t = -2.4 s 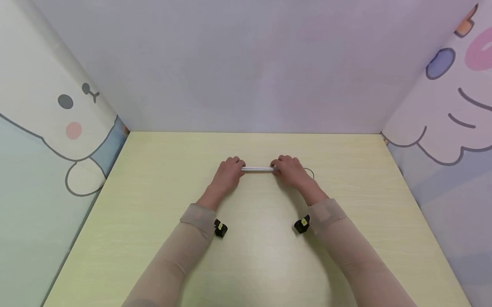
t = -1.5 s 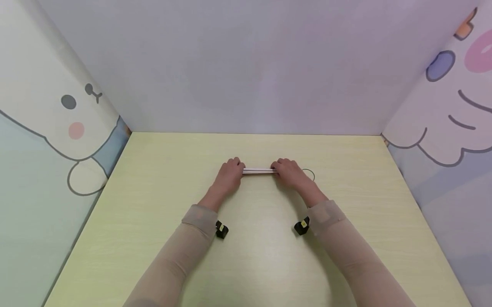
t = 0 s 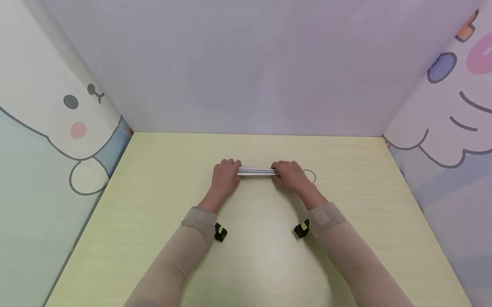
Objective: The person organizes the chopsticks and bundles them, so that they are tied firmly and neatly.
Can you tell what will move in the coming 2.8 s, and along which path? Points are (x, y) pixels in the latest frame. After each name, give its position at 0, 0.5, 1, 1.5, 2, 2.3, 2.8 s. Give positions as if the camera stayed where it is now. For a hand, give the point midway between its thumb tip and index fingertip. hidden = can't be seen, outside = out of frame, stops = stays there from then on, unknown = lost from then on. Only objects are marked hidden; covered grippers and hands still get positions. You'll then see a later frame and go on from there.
bundle of pastel chopsticks: (259, 171) (258, 166) (256, 161) stops
left hand: (237, 171) (235, 163) (233, 155) (233, 154) (230, 155) stops
right hand: (275, 173) (275, 166) (278, 159) (279, 155) (280, 157) (284, 159) (290, 155)

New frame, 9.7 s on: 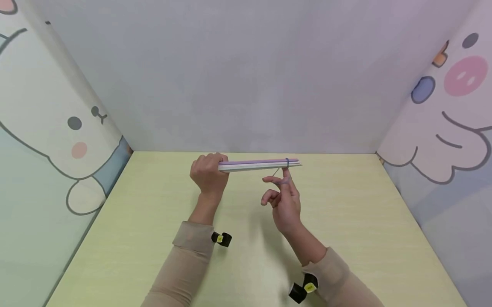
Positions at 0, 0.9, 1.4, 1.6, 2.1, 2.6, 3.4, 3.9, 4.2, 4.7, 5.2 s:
bundle of pastel chopsticks: (251, 165) (248, 175) (251, 174) (249, 174) (248, 173) (255, 178) (254, 178) (259, 180) stops
dark elastic band: (285, 166) (292, 179) (290, 174) (288, 173) (285, 173) (285, 180) (281, 179) (281, 183) (280, 180) (275, 180) (272, 183)
left hand: (218, 161) (216, 166) (217, 168) (216, 167) (215, 167) (221, 169) (222, 170) (227, 171) stops
right hand: (288, 170) (292, 175) (293, 173) (289, 173) (289, 174) (284, 182) (282, 183) (277, 186) (280, 183) (277, 186) (270, 187)

